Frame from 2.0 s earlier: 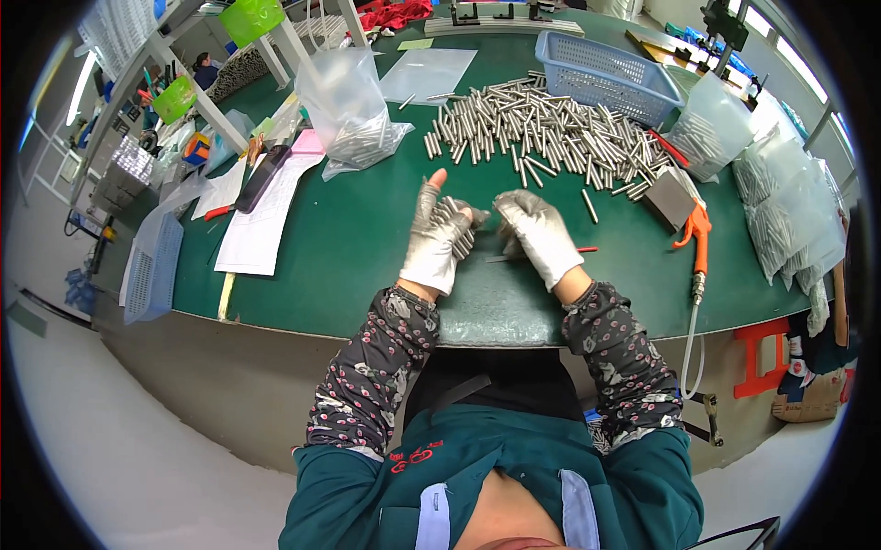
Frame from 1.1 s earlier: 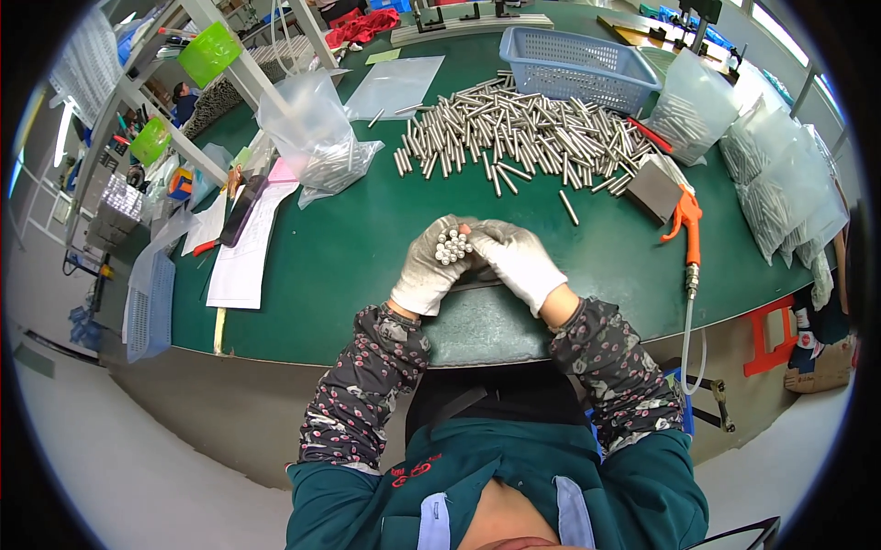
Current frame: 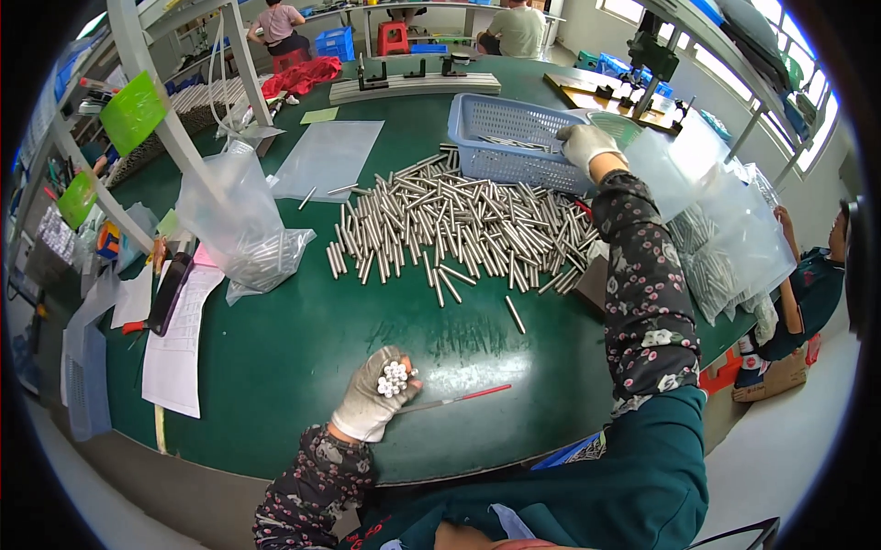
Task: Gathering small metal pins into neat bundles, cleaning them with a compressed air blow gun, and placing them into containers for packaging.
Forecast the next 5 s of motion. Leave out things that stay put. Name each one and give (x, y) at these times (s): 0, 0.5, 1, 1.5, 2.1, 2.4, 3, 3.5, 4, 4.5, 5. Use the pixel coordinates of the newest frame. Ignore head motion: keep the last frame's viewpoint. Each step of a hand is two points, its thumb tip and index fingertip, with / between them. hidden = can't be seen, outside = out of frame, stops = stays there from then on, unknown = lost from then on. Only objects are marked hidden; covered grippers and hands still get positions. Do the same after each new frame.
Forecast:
bundle of metal pins: (394, 378) (383, 403) (393, 403) (397, 398) (372, 344) (372, 338) (379, 341) (376, 340) (372, 341) (369, 335) (374, 344)
small handful of metal pins: hidden hidden hidden hidden (498, 246) (425, 330) (414, 328) (411, 325) (404, 330) (394, 353) hidden
left hand: (419, 392)/(408, 364) (420, 411)/(401, 388) (415, 408)/(406, 388) (420, 404)/(411, 383) (402, 362)/(392, 343) (404, 346)/(396, 334) (410, 355)/(405, 329) (406, 355)/(396, 326) (407, 358)/(389, 317) (400, 347)/(392, 323) (408, 362)/(398, 333)
right hand: (570, 146)/(560, 135) (565, 156)/(567, 151) (552, 157)/(558, 150) (557, 161)/(560, 156) (492, 233)/(478, 233) (424, 323)/(413, 320) (401, 335)/(399, 311) (404, 343)/(406, 306) (411, 334)/(410, 317) (403, 341)/(397, 326) (411, 340)/(406, 329)

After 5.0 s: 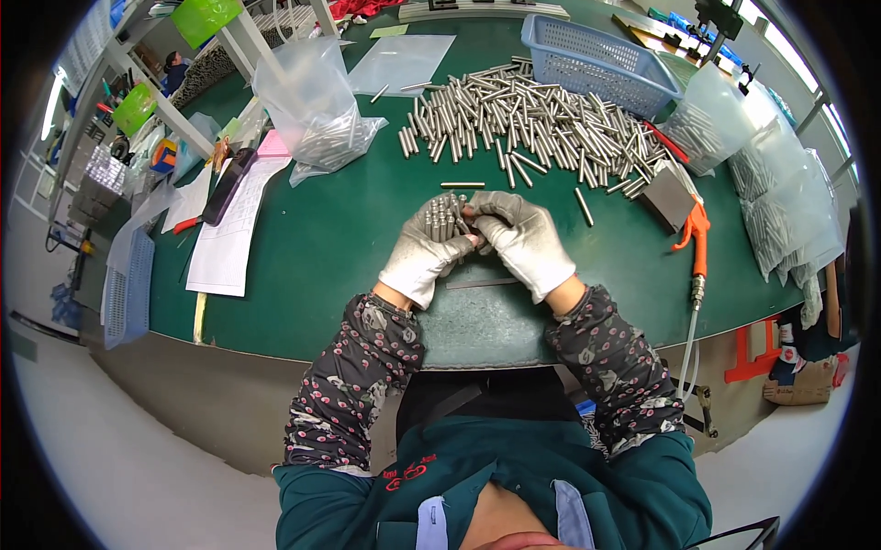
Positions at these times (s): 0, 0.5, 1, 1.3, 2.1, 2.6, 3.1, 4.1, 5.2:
bundle of metal pins: (443, 219) (451, 218) (447, 212) (447, 218) (460, 227) (440, 246) (440, 239) hidden (464, 226)
single metal pin: (463, 184) (467, 185) (485, 206) hidden hidden hidden hidden hidden hidden
gray sanding block: (666, 199) (666, 199) (666, 199) (666, 199) (666, 199) (666, 199) (666, 199) (666, 199) (664, 180)
left hand: (476, 240)/(469, 211) (476, 241)/(464, 199) (473, 231)/(456, 193) (472, 240)/(457, 196) (478, 255)/(467, 204) (453, 237)/(454, 204) (464, 245)/(467, 211) (474, 239)/(466, 211) (476, 250)/(467, 204)
right hand: (482, 216)/(477, 205) (493, 183)/(492, 179) (497, 204)/(494, 184) (473, 221)/(466, 204) (469, 211)/(468, 210) (440, 266)/(426, 192) (453, 269)/(427, 193) (441, 272)/(424, 209) (656, 205)/(678, 167)

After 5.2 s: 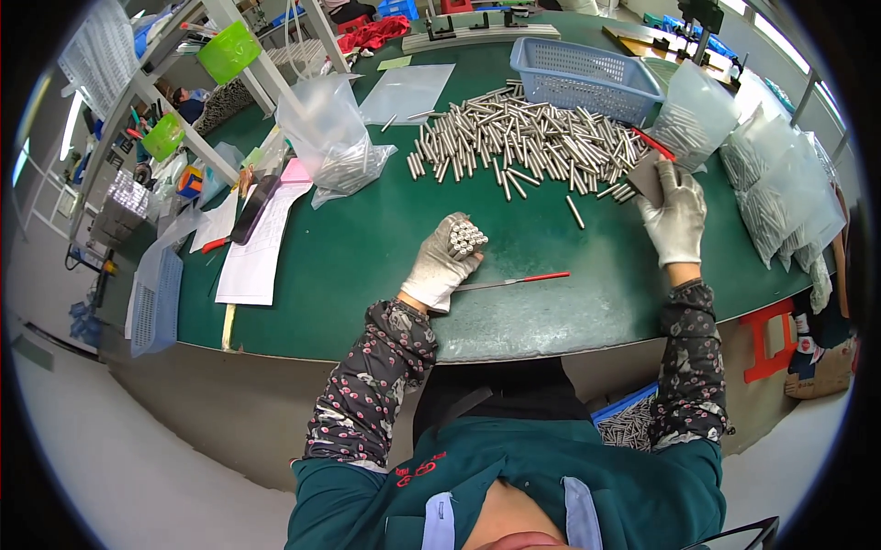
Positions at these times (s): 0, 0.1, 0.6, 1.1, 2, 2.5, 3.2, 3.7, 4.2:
gray sanding block: (648, 179) (572, 197) (604, 211) (632, 224) stops
red-handled metal file: (512, 280) (512, 280) (512, 280) (548, 274) (512, 232) (483, 246) (506, 236) (491, 232) (512, 220)
right hand: (645, 203)/(662, 164) (576, 225)/(586, 175) (578, 250)/(587, 212) (564, 272)/(566, 268) (515, 230)/(521, 228) (494, 231)/(503, 230) (512, 231)/(521, 229) (503, 223)/(511, 221) (513, 220)/(522, 222)

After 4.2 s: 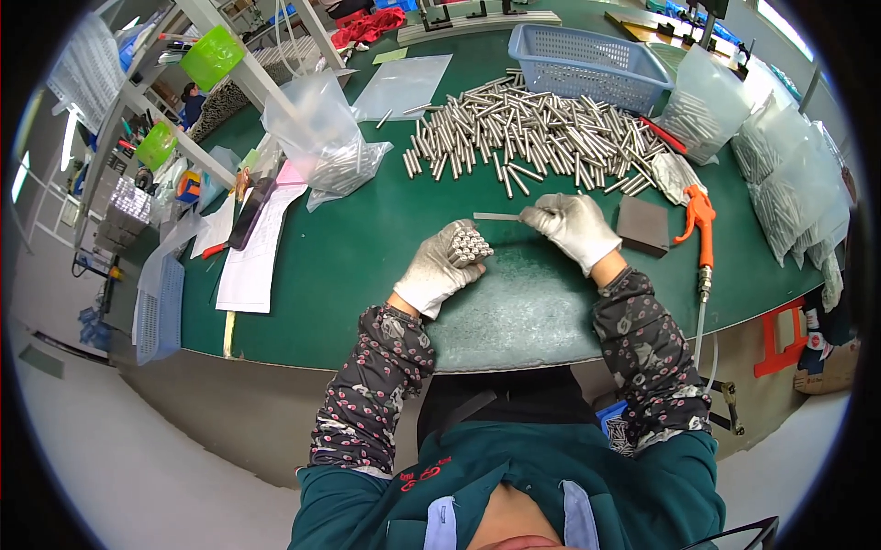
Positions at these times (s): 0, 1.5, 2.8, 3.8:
red-handled metal file: (515, 217) (520, 216) (510, 240) (519, 216)

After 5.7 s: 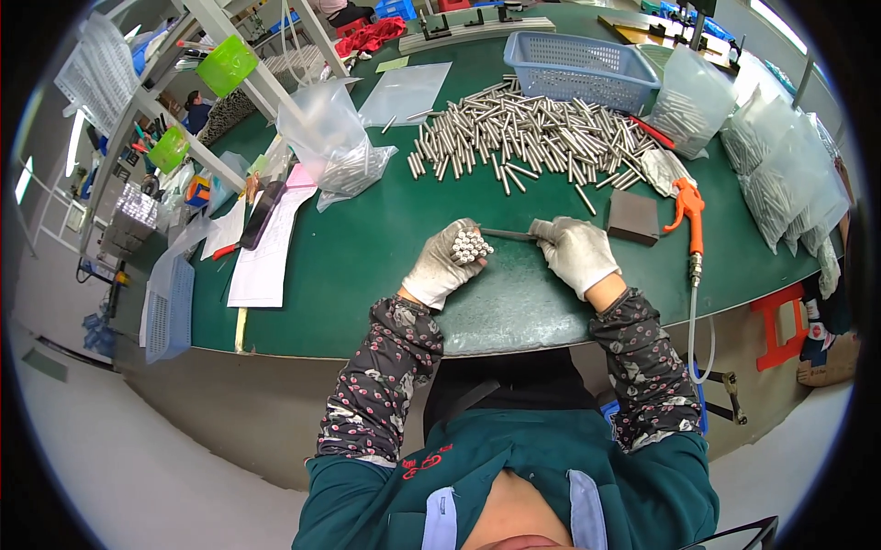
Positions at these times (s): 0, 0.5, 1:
red-handled metal file: (523, 236) (508, 244) (485, 248)
right hand: (546, 239)/(536, 230) (541, 279)/(518, 245) (524, 277)/(493, 248)

